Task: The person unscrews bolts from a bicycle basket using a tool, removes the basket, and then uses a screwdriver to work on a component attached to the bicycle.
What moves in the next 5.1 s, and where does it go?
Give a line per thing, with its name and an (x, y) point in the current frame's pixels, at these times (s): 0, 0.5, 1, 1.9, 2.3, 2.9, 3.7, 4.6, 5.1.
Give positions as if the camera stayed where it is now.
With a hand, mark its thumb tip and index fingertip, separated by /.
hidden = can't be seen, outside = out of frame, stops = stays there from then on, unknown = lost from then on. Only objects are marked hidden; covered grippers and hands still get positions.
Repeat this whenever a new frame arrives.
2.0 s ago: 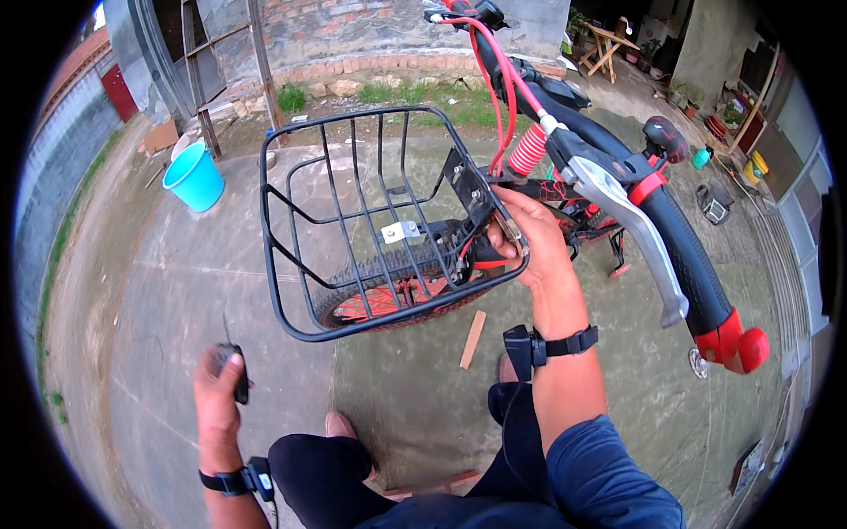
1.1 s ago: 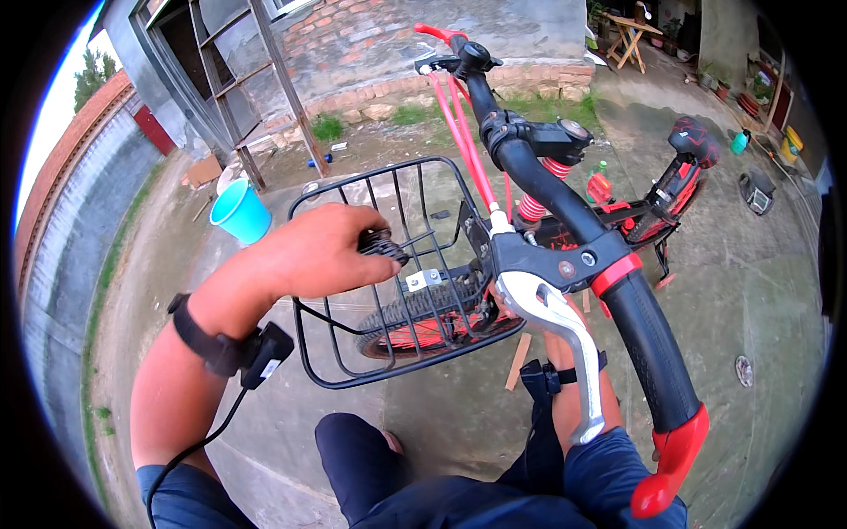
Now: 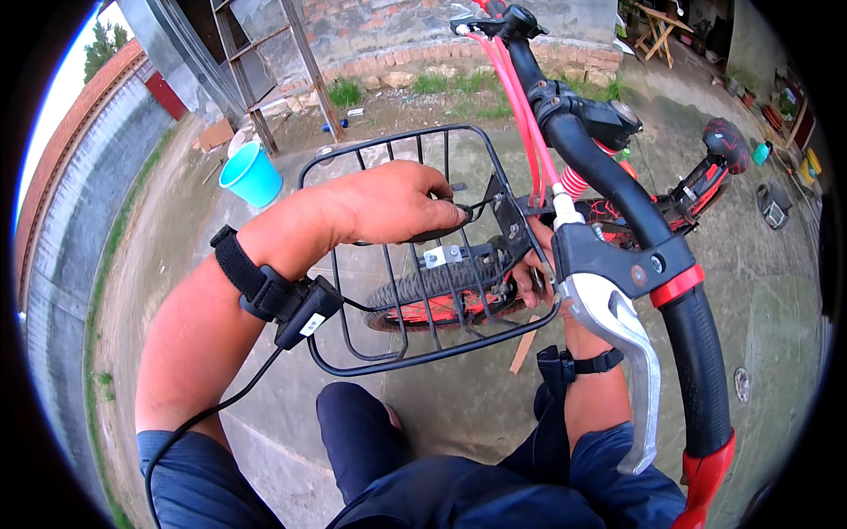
black folding multi-tool: (442, 221) (443, 219) (448, 206) (434, 236) (430, 231) (423, 233) (412, 236) (416, 237) (405, 245)
red and black bicycle with wire basket: (543, 214) (541, 214) (539, 216) (534, 221) (526, 219) (541, 212) (527, 213) (538, 211) (525, 214)
left hand: (457, 217)/(441, 204) (456, 216)/(441, 203) (441, 227)/(441, 185) (463, 239)/(443, 204) (458, 253)/(445, 206) (437, 203)/(437, 188) (454, 230)/(456, 220) (463, 232)/(464, 226) (458, 237)/(470, 227)
right hand: (517, 251)/(503, 228) (518, 251)/(513, 222) (519, 249)/(512, 217) (541, 234)/(526, 240) (522, 246)/(509, 244) (522, 246)/(508, 243) (512, 247)/(504, 237) (510, 251)/(522, 231) (535, 236)/(528, 233)

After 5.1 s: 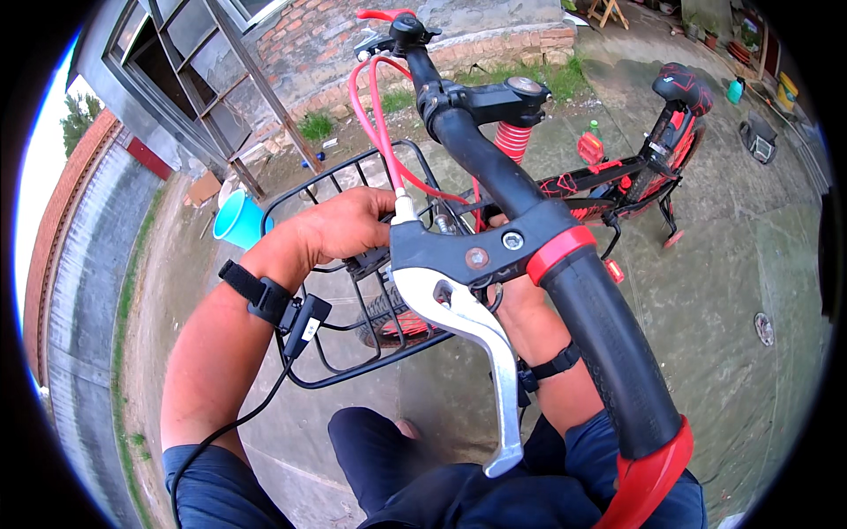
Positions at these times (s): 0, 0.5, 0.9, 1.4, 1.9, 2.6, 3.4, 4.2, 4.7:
black folding multi-tool: (369, 258) (394, 216) (399, 211) (309, 255) (233, 299) (255, 337) (241, 400) (302, 390) (328, 347)
small silver wrench: hidden hidden hidden (509, 234) (644, 196) (719, 121) (535, 93) (499, 148) (477, 180)
red and black bicycle with wire basket: (487, 205) (491, 203) (498, 204) (500, 215) (503, 212) (503, 212) (503, 212) (511, 211) (511, 220)
left hand: (417, 241)/(430, 229) (406, 231)/(411, 221) (397, 224)/(398, 212) (332, 246)/(328, 230) (210, 271)/(219, 267) (261, 326)/(256, 322) (248, 416)/(243, 382) (290, 395)/(294, 387) (315, 343)/(320, 354)
right hand: (505, 225)/(498, 224) (481, 245)/(485, 225) (485, 241)/(489, 220) (526, 243)/(525, 231) (648, 192)/(643, 185) (720, 115)/(704, 116) (528, 91)/(524, 98) (490, 167)/(485, 172) (473, 188)/(473, 195)

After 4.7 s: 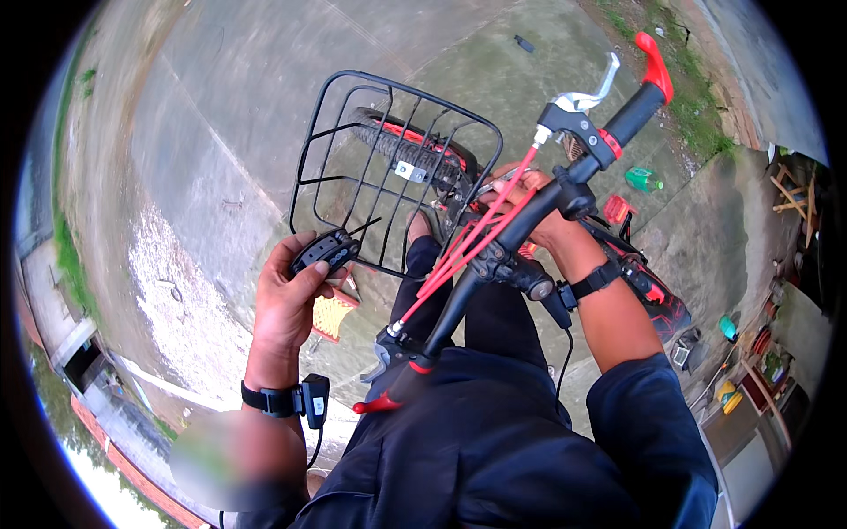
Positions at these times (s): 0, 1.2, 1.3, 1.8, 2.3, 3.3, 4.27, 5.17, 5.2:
black folding multi-tool: (326, 251) (403, 211) (408, 209) (413, 198) (411, 183) (416, 179) (406, 185) (404, 201) (404, 198)
left hand: (322, 263)/(316, 236) (400, 203)/(396, 205) (401, 202)/(397, 204) (403, 188)/(401, 204) (412, 199)/(405, 171) (395, 194)/(405, 157) (408, 200)/(393, 170) (397, 220)/(407, 175) (395, 219)/(407, 173)
right hand: (499, 180)/(496, 176) (493, 188)/(484, 186) stops

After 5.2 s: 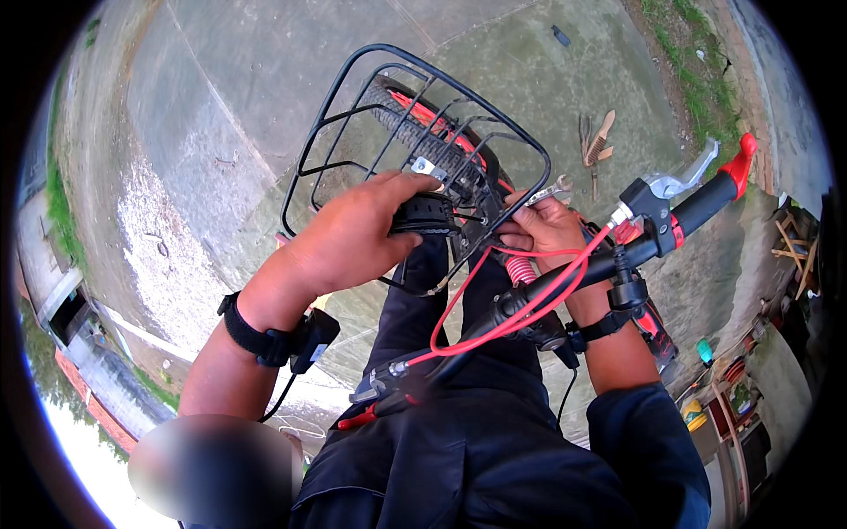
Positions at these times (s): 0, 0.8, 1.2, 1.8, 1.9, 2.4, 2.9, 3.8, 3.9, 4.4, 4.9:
black folding multi-tool: (423, 214) (416, 201) (426, 192) (437, 199) (434, 194) (428, 201) (421, 208) (422, 202) (426, 202) (418, 196) (434, 191)
left hand: (410, 237)/(430, 184) (400, 219)/(411, 184) (391, 202)/(416, 163) (415, 205)/(426, 170) (420, 197)/(424, 162) (407, 212)/(410, 162) (405, 219)/(418, 197) (410, 212)/(410, 182) (413, 199)/(410, 186) (403, 210)/(410, 166) (399, 190)/(432, 169)

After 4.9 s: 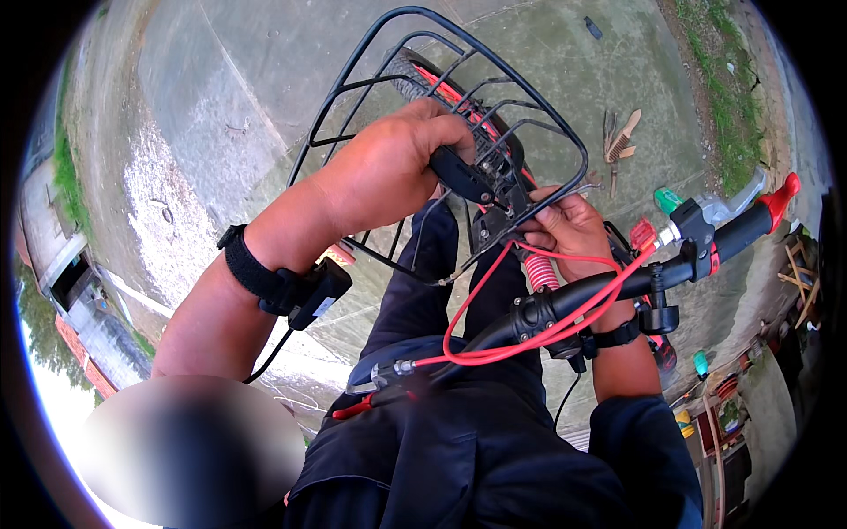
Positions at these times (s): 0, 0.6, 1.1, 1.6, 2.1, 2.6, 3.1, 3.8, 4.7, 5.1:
black folding multi-tool: (459, 175) (455, 171) (450, 174) (448, 173) (438, 184) (459, 177) (460, 178) (455, 173) (451, 188) (454, 194)
left hand: (421, 170)/(459, 150) (448, 171)/(443, 139) (428, 185)/(451, 130) (431, 191)/(447, 164) (428, 199)/(438, 148) (428, 185)/(452, 149) (448, 181)/(459, 154) (445, 191)/(472, 124) (456, 199)/(458, 190) (437, 205)/(475, 168)

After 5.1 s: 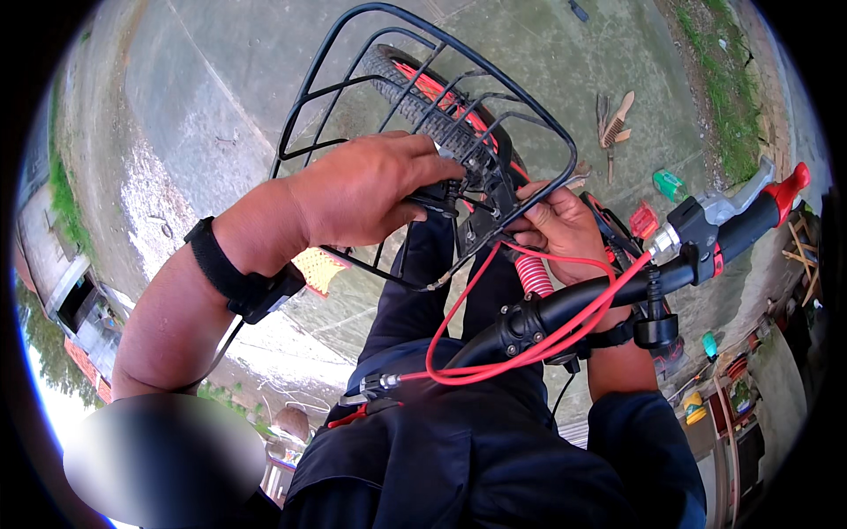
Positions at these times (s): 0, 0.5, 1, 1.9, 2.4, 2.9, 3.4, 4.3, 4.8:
black folding multi-tool: (434, 197) (438, 193) (410, 174) (427, 199) (443, 197) (442, 206) (439, 206) (400, 166) (264, 176)
small silver wrench: (561, 183) (562, 182) (562, 183) (561, 183) (563, 181) (563, 182) (561, 181) (596, 245) (614, 288)
red and black bicycle with wire basket: (508, 239) (506, 237) (507, 240) (506, 239) (506, 240) (507, 240) (507, 239) (514, 244) (518, 257)
left hand: (417, 210)/(454, 168) (412, 201)/(445, 161) (401, 198)/(432, 148) (456, 184)/(434, 209) (450, 213)/(443, 193) (432, 221)/(443, 189) (430, 221)/(448, 185) (405, 181)/(407, 155) (297, 180)/(250, 164)
right hand: (531, 203)/(520, 192) (530, 200)/(518, 190) (530, 201)/(519, 192) (527, 202)/(516, 193) (526, 203)/(518, 194) (527, 203)/(517, 194) (526, 202)/(517, 193) (581, 194)/(569, 192) (609, 283)/(588, 283)

